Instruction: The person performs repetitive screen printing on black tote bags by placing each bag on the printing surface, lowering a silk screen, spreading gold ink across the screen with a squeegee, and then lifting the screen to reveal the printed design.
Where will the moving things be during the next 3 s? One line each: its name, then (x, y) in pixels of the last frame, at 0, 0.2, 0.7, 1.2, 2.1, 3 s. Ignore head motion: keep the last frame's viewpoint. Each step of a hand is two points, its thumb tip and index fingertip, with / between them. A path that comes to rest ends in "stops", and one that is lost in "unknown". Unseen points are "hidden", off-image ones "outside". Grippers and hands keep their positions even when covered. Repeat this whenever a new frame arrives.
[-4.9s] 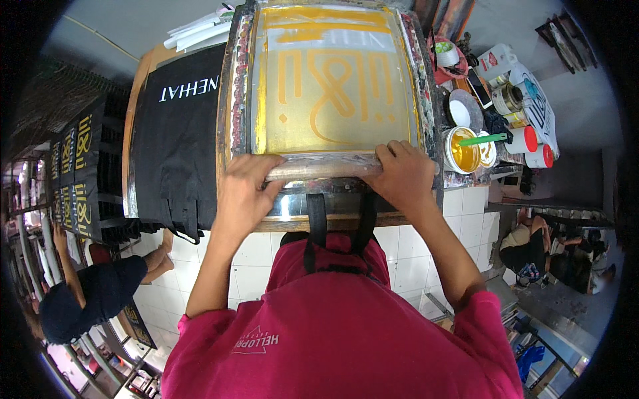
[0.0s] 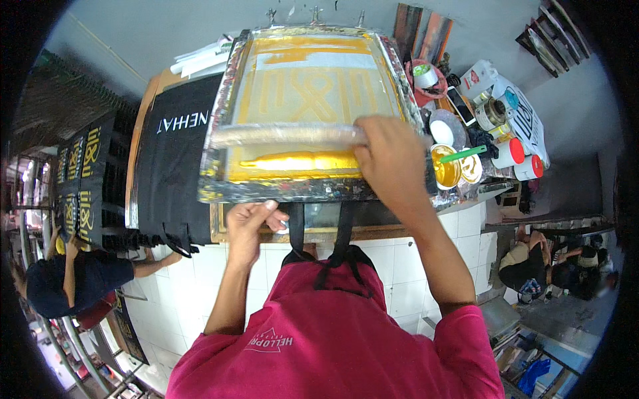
wooden squeegee: (310, 135) (315, 155) (317, 179) (299, 51) (304, 87) (311, 182)
left hand: (270, 199)/(277, 214) (285, 207)/(285, 225) (284, 210)/(283, 228) (268, 217)/(282, 217) (273, 93)/(267, 81) (267, 210)/(228, 163)
right hand: (359, 141)/(363, 127) (345, 161)/(350, 149) (347, 181)/(350, 172) (329, 59)/(333, 42) (328, 98)/(355, 84) (351, 190)/(360, 176)

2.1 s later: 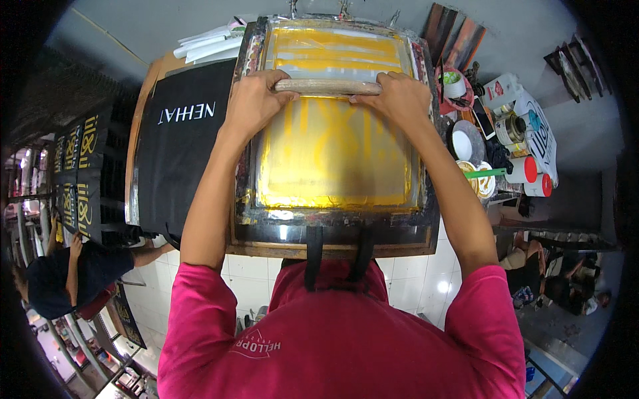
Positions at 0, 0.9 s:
wooden squeegee: (327, 88) (331, 198)
left hand: (293, 94)/(285, 78) (281, 223)/(241, 178)
right hand: (354, 102)/(384, 88) (372, 208)/(384, 196)

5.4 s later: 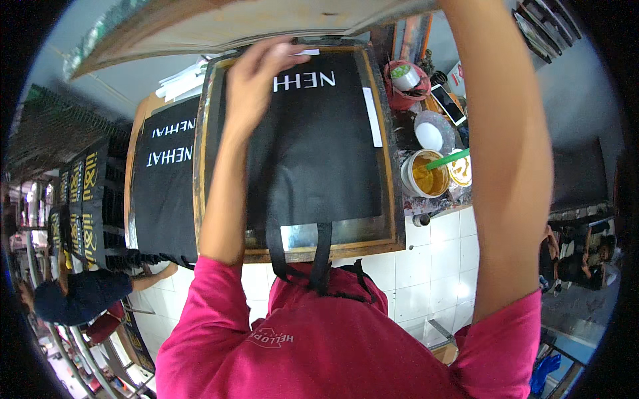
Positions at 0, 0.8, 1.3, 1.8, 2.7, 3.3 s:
wooden squeegee: hidden (281, 192) (278, 114) (279, 62) (272, 155) (286, 205)
framed silk screen: (260, 18) (285, 133) (289, 133) (284, 132) stops
black tote bag: (312, 142) (296, 241) stops
left hand: (284, 46)/(288, 36) (255, 233)/(258, 245) (253, 240)/(260, 243) (240, 183)/(247, 173) (238, 166)/(232, 153) (246, 233)/(198, 194)
right hand: outside (314, 201)/(329, 185) (304, 118)/(312, 104) (299, 69)/(315, 51) (300, 161)/(324, 144) (316, 209)/(326, 197)

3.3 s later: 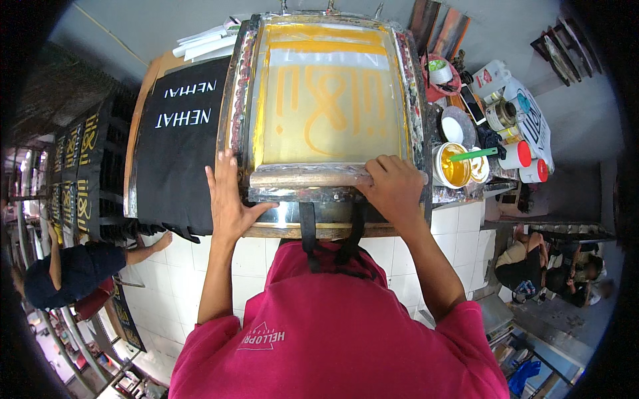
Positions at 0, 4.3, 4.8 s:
wooden squeegee: (327, 177) hidden (333, 150)
framed silk screen: (327, 102) outside (327, 101)
black tote bag: (176, 162) (387, 112) (331, 213)
left hand: (274, 203)/(232, 154) (372, 15)/(368, 9) (298, 202)/(298, 218)

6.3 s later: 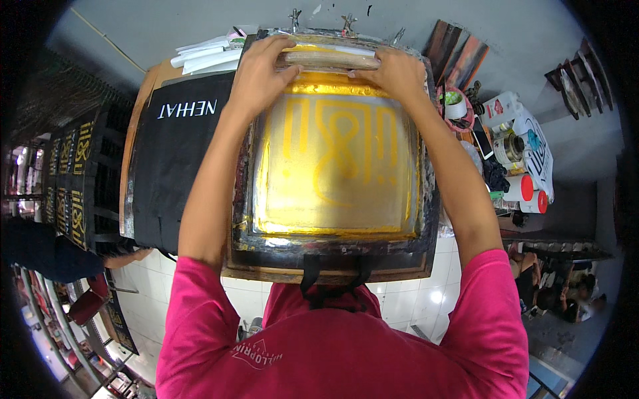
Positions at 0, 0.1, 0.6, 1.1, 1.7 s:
wooden squeegee: (329, 60) (333, 65) (330, 125) (327, 226) (335, 233)
left hand: (296, 63)/(288, 42) (297, 70)/(290, 55) (292, 131)/(286, 112) (280, 237)/(278, 220) (266, 250)/(195, 240)
right hand: (352, 78)/(380, 62) (355, 85)/(385, 72) (357, 140)/(388, 124) (360, 231)/(383, 221) (398, 232)/(410, 223)

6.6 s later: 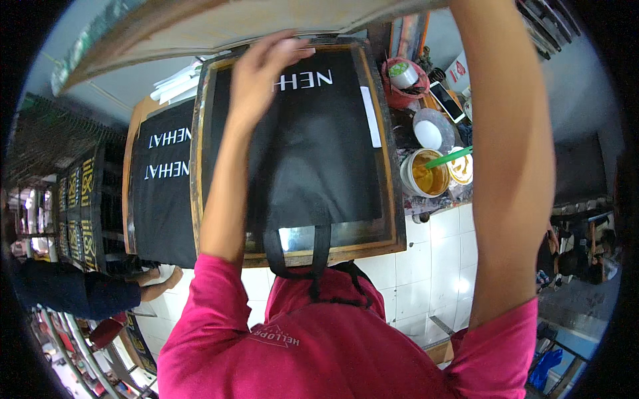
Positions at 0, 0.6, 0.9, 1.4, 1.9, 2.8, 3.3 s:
wooden squeegee: hidden (281, 181) (283, 210) (267, 107) (268, 69) (263, 139) (274, 213)
framed silk screen: (250, 20) (280, 132) (283, 132) (283, 136) stops
black tote bag: (310, 140) (289, 245) stops
left hand: (291, 42)/(292, 30) (255, 237)/(257, 250) (254, 237)/(257, 252) (252, 243)/(258, 253) (225, 210)/(237, 208) (231, 153)/(224, 140) (238, 234)/(228, 211)
right hand: outside (309, 188)/(315, 176) (316, 214)/(320, 199) (298, 107)/(299, 94) (292, 78)/(310, 57) (295, 146)/(320, 124) (318, 213)/(329, 199)

